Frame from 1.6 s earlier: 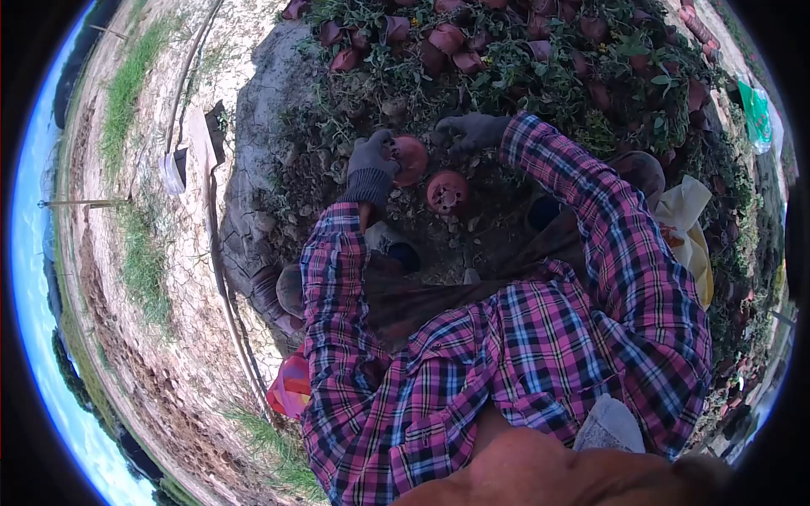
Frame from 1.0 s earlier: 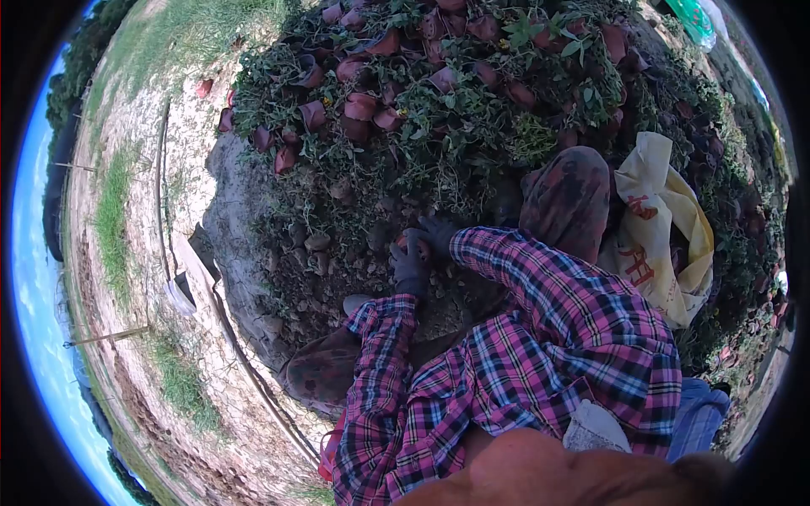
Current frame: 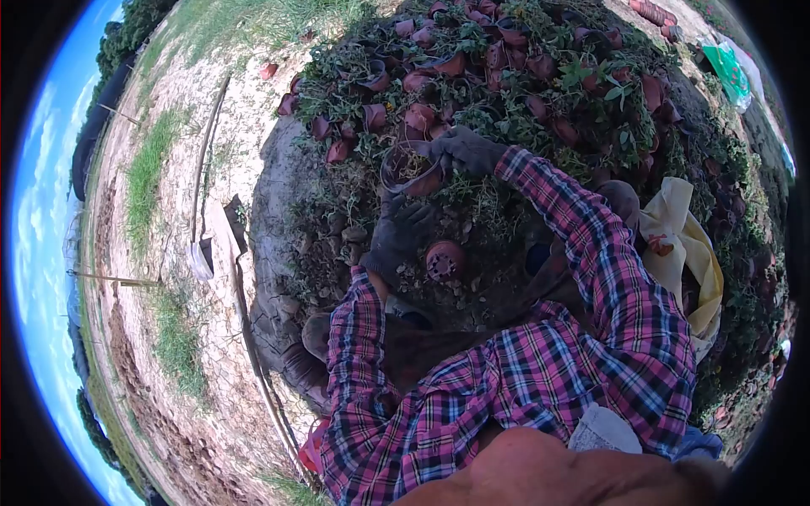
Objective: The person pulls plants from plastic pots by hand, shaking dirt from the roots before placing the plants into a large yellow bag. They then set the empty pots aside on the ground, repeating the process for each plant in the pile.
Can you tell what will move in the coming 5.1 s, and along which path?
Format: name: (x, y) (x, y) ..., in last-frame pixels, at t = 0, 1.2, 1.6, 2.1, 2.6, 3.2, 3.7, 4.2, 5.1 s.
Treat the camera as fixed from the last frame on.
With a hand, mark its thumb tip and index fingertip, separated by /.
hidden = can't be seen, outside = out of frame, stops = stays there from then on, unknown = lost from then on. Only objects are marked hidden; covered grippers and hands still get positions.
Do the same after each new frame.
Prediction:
reddish plastic pot: (413, 168) (312, 200) (439, 257) stops
reddish plastic pot: hidden hidden hidden hidden hidden (439, 191) (407, 209) (411, 209) (401, 211)
leafy green seedling: hidden hidden hidden hidden hidden (422, 167) (416, 188) (414, 196) (410, 193)
left hand: (396, 195)/(413, 198) (308, 217)/(300, 213) (418, 256)/(412, 240) (458, 271)/(445, 241) (428, 222)/(410, 197) (421, 197)/(420, 190) (395, 217)/(400, 199) (396, 207)/(398, 201) (392, 207)/(392, 196)
right hand: (437, 145)/(437, 156) (382, 193)/(375, 197) (460, 264)/(440, 225) (460, 275)/(450, 239) (525, 100)/(531, 95) (447, 165)/(443, 161) (428, 191)/(428, 180) (433, 201)/(435, 192) (432, 193)/(414, 172)

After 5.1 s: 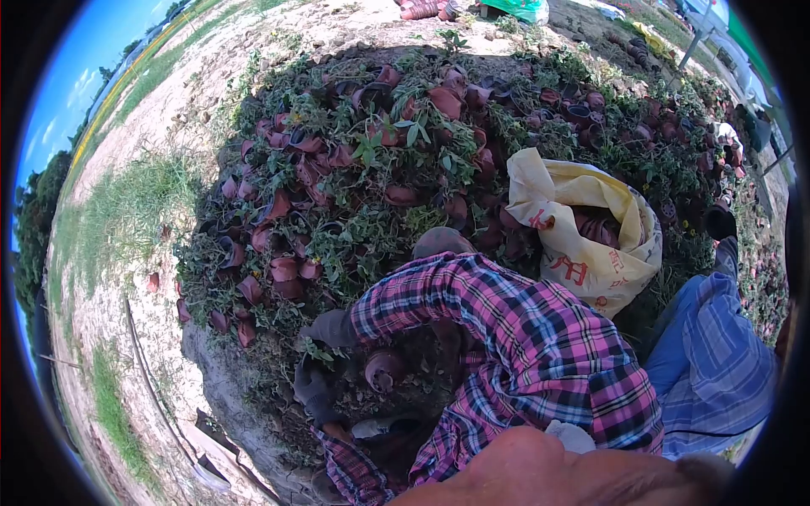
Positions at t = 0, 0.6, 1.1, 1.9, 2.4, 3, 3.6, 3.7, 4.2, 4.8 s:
reddish plastic pot: (316, 367) (301, 367) (315, 341) (348, 396) (388, 371) stops
leafy green seedling: (313, 348) (289, 328) hidden hidden hidden hidden hidden hidden hidden hidden
left hand: (308, 368)/(303, 358) (321, 372)/(286, 354) (329, 358)/(292, 350) (334, 404)/(318, 402) (393, 385)/(366, 369) (393, 372)/(353, 355) (314, 366)/(292, 360) (315, 365)/(295, 359) (330, 361)/(297, 348) (310, 356)/(298, 350)
right hand: (327, 338)/(303, 331) (309, 343)/(300, 342) (326, 345)/(310, 341) (298, 332)/(311, 326) (409, 377)/(365, 361) (342, 337)/(334, 331) (329, 234)/(330, 230) (316, 240)/(316, 237) (305, 341)/(295, 339) (331, 341)/(300, 337)

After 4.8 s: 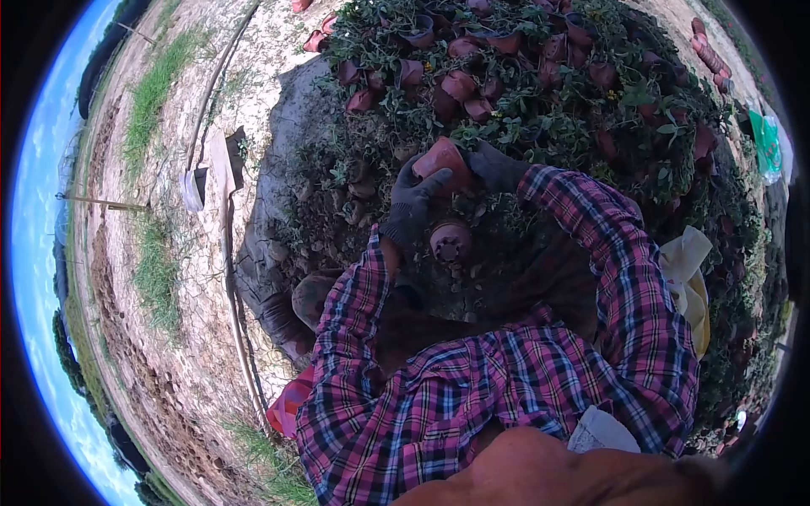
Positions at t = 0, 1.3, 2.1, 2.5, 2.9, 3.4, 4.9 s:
reddish plastic pot: (443, 164) (454, 235) (450, 241) stops
reddish plastic pot: hidden hidden (487, 144) (432, 163) (431, 159) (429, 170) (403, 166)
left hand: (444, 174)/(430, 158) (464, 253)/(454, 222) (448, 183)/(433, 161) (428, 173)/(421, 161) (439, 169)/(434, 150) (440, 182)/(426, 159) (407, 189)/(387, 159)
right hand: (466, 180)/(446, 149) (463, 256)/(451, 221) (482, 121)/(485, 125) (440, 184)/(435, 151) (437, 152)/(432, 155) (445, 166)/(435, 169) (462, 145)/(455, 155)

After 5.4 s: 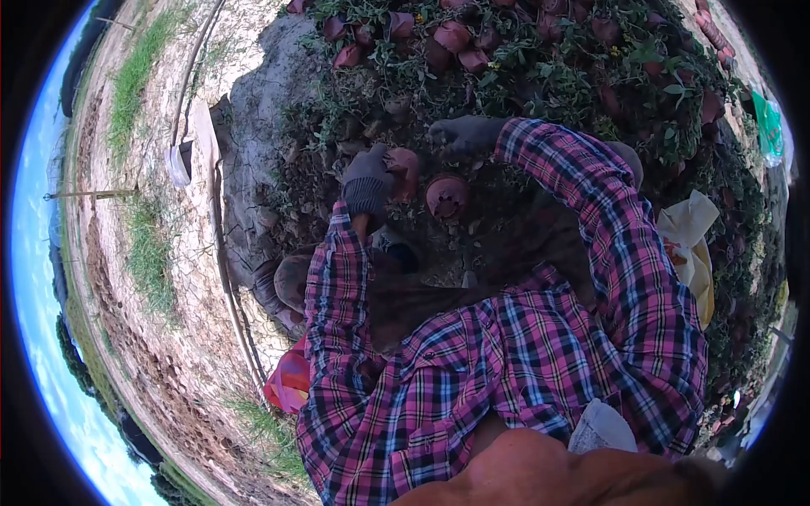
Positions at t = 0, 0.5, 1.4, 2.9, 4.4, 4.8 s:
reddish plastic pot: (400, 172) (454, 201) (454, 195) stops
reddish plastic pot: hidden hidden hidden (447, 134) (460, 119) (451, 101)
left hand: (389, 176)/(381, 157) (454, 221)/(443, 183) (425, 164)/(404, 131) (400, 155)/(398, 150) (449, 149)/(431, 106) (436, 122)/(423, 105)
right hand: (442, 159)/(431, 131) (460, 224)/(444, 175) (524, 99)/(524, 96) (465, 131)/(456, 120) (454, 106)/(452, 111) (459, 92)/(453, 103)

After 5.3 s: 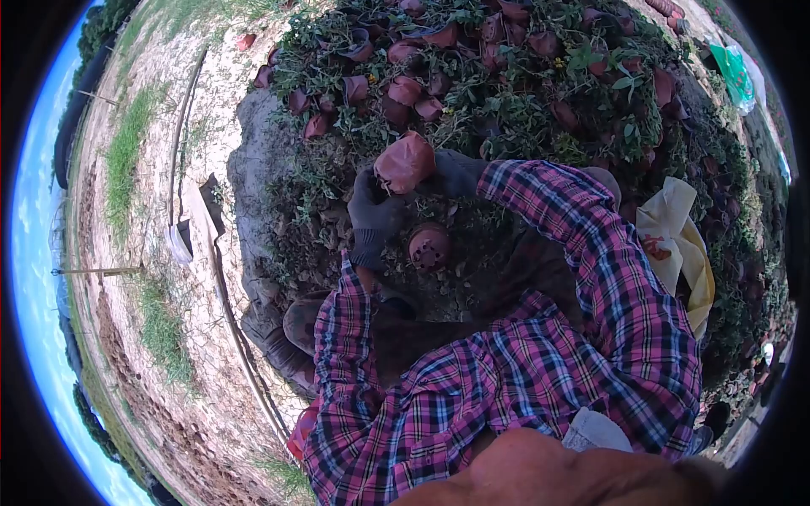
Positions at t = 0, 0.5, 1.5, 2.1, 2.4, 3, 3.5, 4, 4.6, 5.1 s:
reddish plastic pot: (405, 162) (354, 164) (431, 247) stops
reddish plastic pot: hidden hidden (494, 57) (494, 57) (494, 57) (497, 54) (536, 58) (397, 159) (380, 156) (377, 151)
left hand: (407, 192)/(382, 165) (356, 192)/(354, 192) (434, 276)/(428, 234) (427, 261)/(409, 231) (428, 260)/(410, 222) (403, 200)/(386, 176) (406, 197)/(392, 176) (362, 156)/(393, 142) (377, 165)/(366, 149) (385, 169)/(360, 144)
right hand: (420, 171)/(407, 169) (436, 132)/(437, 135) (444, 275)/(427, 230) (436, 265)/(422, 223) (445, 239)/(428, 215) (522, 65)/(511, 48) (540, 52)/(543, 48) (418, 169)/(415, 150) (393, 143)/(400, 154) (392, 141)/(387, 148)

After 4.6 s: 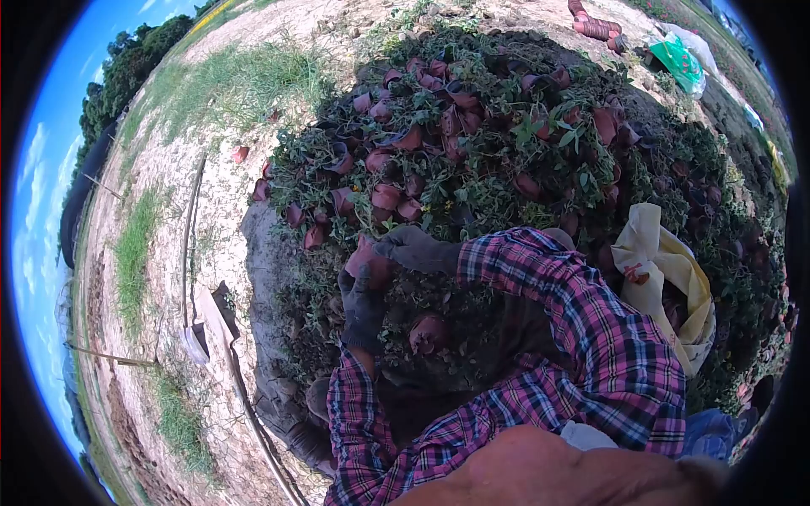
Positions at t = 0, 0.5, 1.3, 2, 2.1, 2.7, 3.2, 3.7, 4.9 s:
reddish plastic pot: (368, 262) (363, 258) (377, 278) (413, 338) (420, 342) (431, 337) stops
reddish plastic pot: hidden hidden hidden hidden hidden hidden hidden (443, 268) (361, 280)
left hand: (366, 270)/(356, 257) (372, 273)/(350, 254) (353, 293)/(346, 283) (387, 336)/(385, 330) (402, 343)/(400, 337) (432, 352)/(416, 321) (394, 332)/(383, 299) (395, 298)/(381, 286) (388, 273)/(370, 249)
right hand: (375, 250)/(383, 258) (375, 249)/(372, 254) (381, 269)/(376, 270) (436, 330)/(402, 302) (447, 346)/(410, 316) (450, 347)/(421, 312) (463, 281)/(458, 276) (442, 261)/(443, 258) (396, 244)/(392, 248)

